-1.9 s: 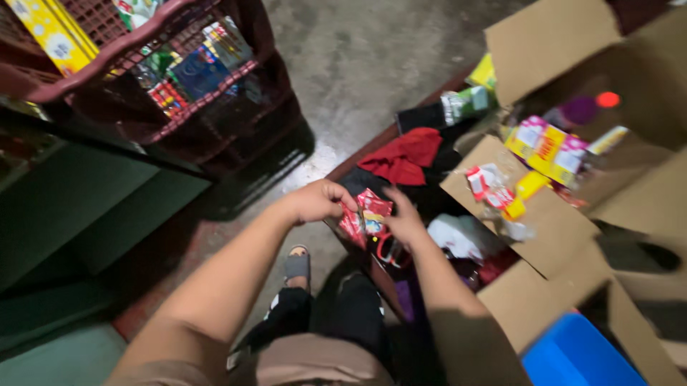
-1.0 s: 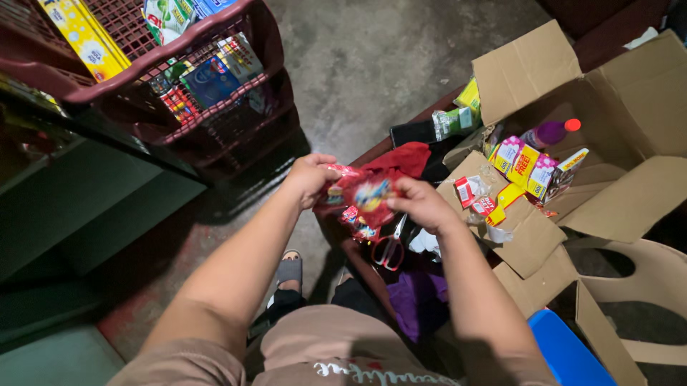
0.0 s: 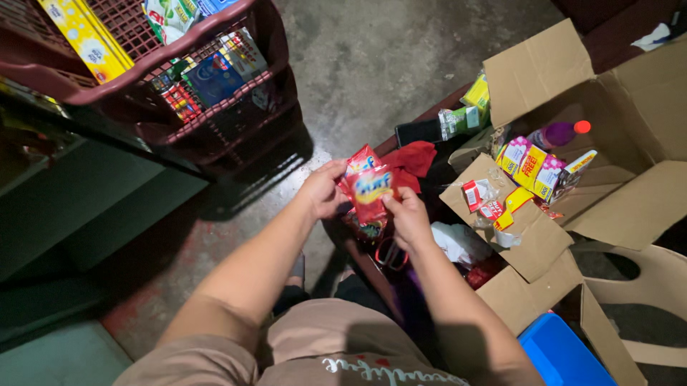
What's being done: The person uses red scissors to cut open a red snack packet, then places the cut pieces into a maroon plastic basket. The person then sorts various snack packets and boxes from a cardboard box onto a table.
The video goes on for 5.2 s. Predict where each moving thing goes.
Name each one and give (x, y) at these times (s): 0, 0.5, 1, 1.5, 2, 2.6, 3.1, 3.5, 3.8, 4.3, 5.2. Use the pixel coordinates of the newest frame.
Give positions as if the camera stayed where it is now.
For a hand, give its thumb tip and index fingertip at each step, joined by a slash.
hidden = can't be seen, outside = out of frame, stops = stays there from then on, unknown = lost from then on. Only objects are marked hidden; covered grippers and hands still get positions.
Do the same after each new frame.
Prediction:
red Surf sachets: (368, 184) (372, 195) (376, 199) (359, 219) (354, 221) (357, 218) (350, 210) (348, 214) (352, 207) (359, 210) (327, 220)
left hand: (344, 162)/(351, 161) (367, 192)/(370, 180) (361, 198)/(364, 193) (358, 227)/(354, 217) (356, 232)/(342, 234) (351, 223)/(349, 229) (344, 211)/(336, 204) (350, 214)/(343, 205) (350, 212)/(342, 199) (355, 221)/(347, 198) (324, 207)/(325, 200)
right hand: (386, 195)/(385, 186) (384, 197)/(387, 192) (388, 211)/(396, 199) (372, 223)/(366, 209) (363, 215)/(371, 203) (370, 225)/(366, 223) (369, 209)/(379, 197) (354, 215)/(358, 207) (358, 213)/(362, 201) (356, 218)/(359, 205) (328, 220)/(322, 208)

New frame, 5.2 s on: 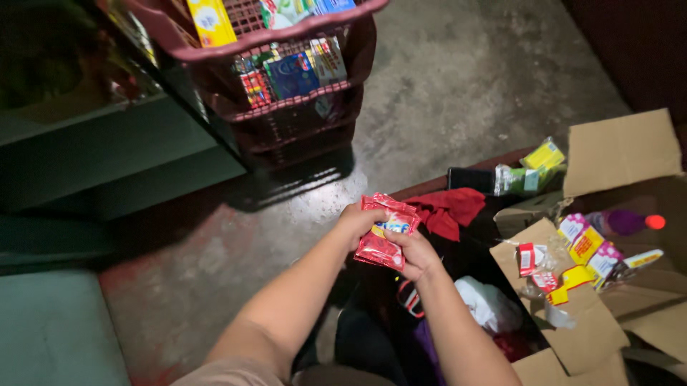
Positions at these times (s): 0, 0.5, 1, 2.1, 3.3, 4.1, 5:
red Surf sachets: (385, 231) (399, 182) (343, 161) (290, 156) (305, 109) (301, 125) (304, 116)
left hand: (387, 217)/(388, 210) (356, 178)/(387, 175) (304, 144)/(346, 142) (286, 131)/(289, 134) (296, 106)/(295, 110) (291, 124)/(284, 117) (291, 124)/(288, 118)
right hand: (388, 231)/(383, 217) (383, 202)/(400, 184) (329, 182)/(385, 141) (284, 124)/(299, 117) (303, 99)/(303, 92) (304, 112)/(309, 107) (301, 115)/(314, 103)

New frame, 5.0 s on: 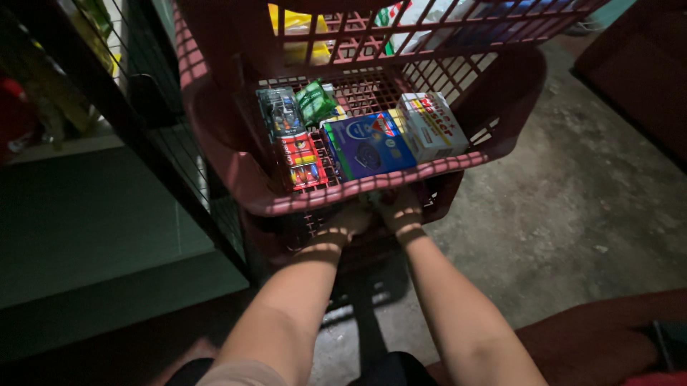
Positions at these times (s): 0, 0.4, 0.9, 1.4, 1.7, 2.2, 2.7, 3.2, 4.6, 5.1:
left hand: (354, 213)/(348, 202) (368, 211)/(366, 199) (393, 248)/(387, 229) outside unknown
right hand: (373, 199)/(391, 181) (388, 202)/(406, 190) (476, 255)/(506, 216) outside unknown

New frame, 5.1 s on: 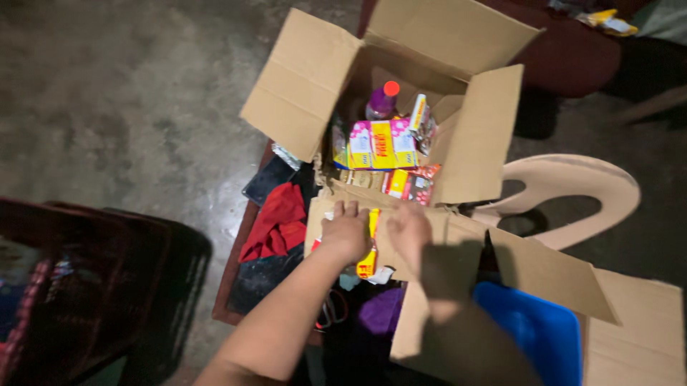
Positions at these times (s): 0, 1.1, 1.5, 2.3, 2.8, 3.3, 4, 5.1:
green and white sachet bundle with yellow band: hidden hidden hidden (405, 139) (417, 129) (367, 149) (360, 156) (247, 290)
white and pink conditioner sachet bundle: (423, 121) (423, 121) (423, 121) (423, 121) (423, 121) (423, 121) (412, 125) (274, 302)
left hand: (370, 243)/(365, 211) (366, 228)/(364, 209) (365, 226)/(365, 214) (373, 180)/(367, 167) (374, 178)/(368, 167) (375, 146)/(367, 138) (363, 158)/(358, 151) (232, 286)/(260, 281)
right hand: (390, 220)/(393, 205) (386, 163)/(397, 160) (361, 183)/(364, 173) (402, 152)/(407, 154) (414, 141)/(417, 144) (393, 149)/(380, 153) (412, 134)/(414, 136) (305, 342)/(294, 324)

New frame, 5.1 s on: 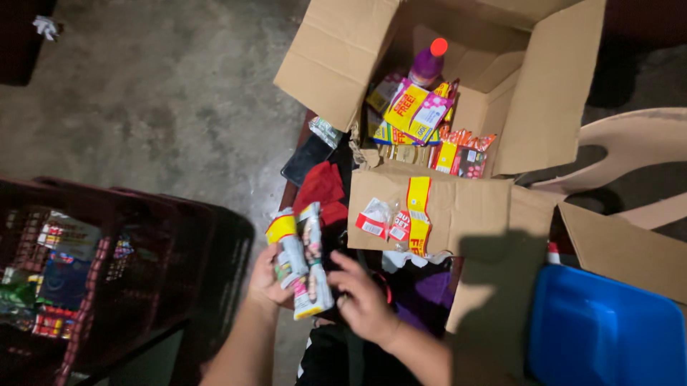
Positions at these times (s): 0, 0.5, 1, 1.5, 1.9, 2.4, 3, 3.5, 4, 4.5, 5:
green and white sachet bundle with yellow band: (287, 249) (295, 255) (283, 268) (295, 267) (324, 272) (360, 257) stops
white and pink conditioner sachet bundle: (312, 261) (320, 267) (309, 280) (322, 281) (332, 299) (328, 282) stops
pink and yellow FREE promo packs: (410, 107) (410, 107) (410, 107) (410, 107) (410, 107) (410, 107) (404, 119) (406, 111) (372, 129) (301, 226) (291, 225)
left hand: (272, 245)/(298, 241) (285, 247)/(310, 240) (274, 258)/(295, 252) (290, 257)/(307, 251) (327, 265)/(325, 263) (331, 193)/(322, 177) (387, 155)/(385, 146) (385, 154)/(379, 147) (371, 128)/(391, 128) (289, 233)/(301, 220) (273, 230)/(258, 213)
right hand: (344, 297)/(333, 279) (325, 293)/(326, 286) (444, 202)/(452, 207) (458, 203)/(468, 206) (474, 198)/(478, 196) (454, 183)/(457, 177) (421, 127)/(425, 126) (416, 124)/(421, 123) (393, 162)/(419, 131) (315, 267)/(325, 241) (313, 277)/(320, 264)

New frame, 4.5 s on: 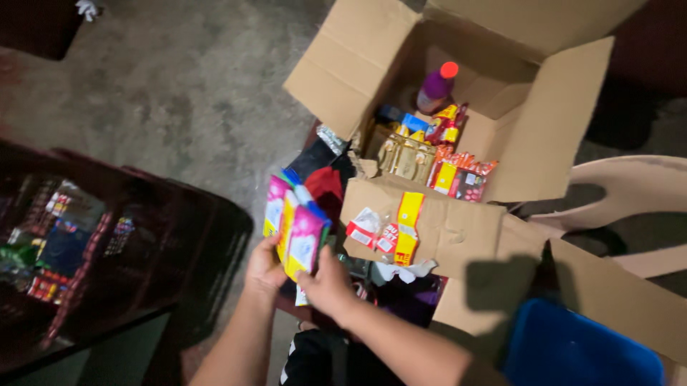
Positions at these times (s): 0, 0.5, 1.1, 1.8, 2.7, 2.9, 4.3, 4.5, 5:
pink and yellow FREE promo packs: (293, 226) (285, 222) (324, 192) (317, 194) stops
gold sachet bundle: (407, 157) (407, 157) (407, 157) (390, 159) (396, 138) (399, 128) (305, 249) stops
left hand: (280, 232)/(293, 220) (266, 226)/(254, 207) (314, 200)/(302, 176) (356, 173)/(353, 159) (366, 170)/(367, 163) (356, 157)/(369, 161) (351, 196)/(344, 170) (391, 177)/(384, 156) (393, 176)/(387, 156)
right hand: (299, 272)/(313, 246) (299, 278)/(308, 265) (308, 277)/(315, 261) (402, 160)/(409, 162) (403, 137)/(422, 114) (403, 128)/(417, 102) (387, 188)/(397, 177) (422, 165)/(438, 143) (442, 168)/(449, 153)

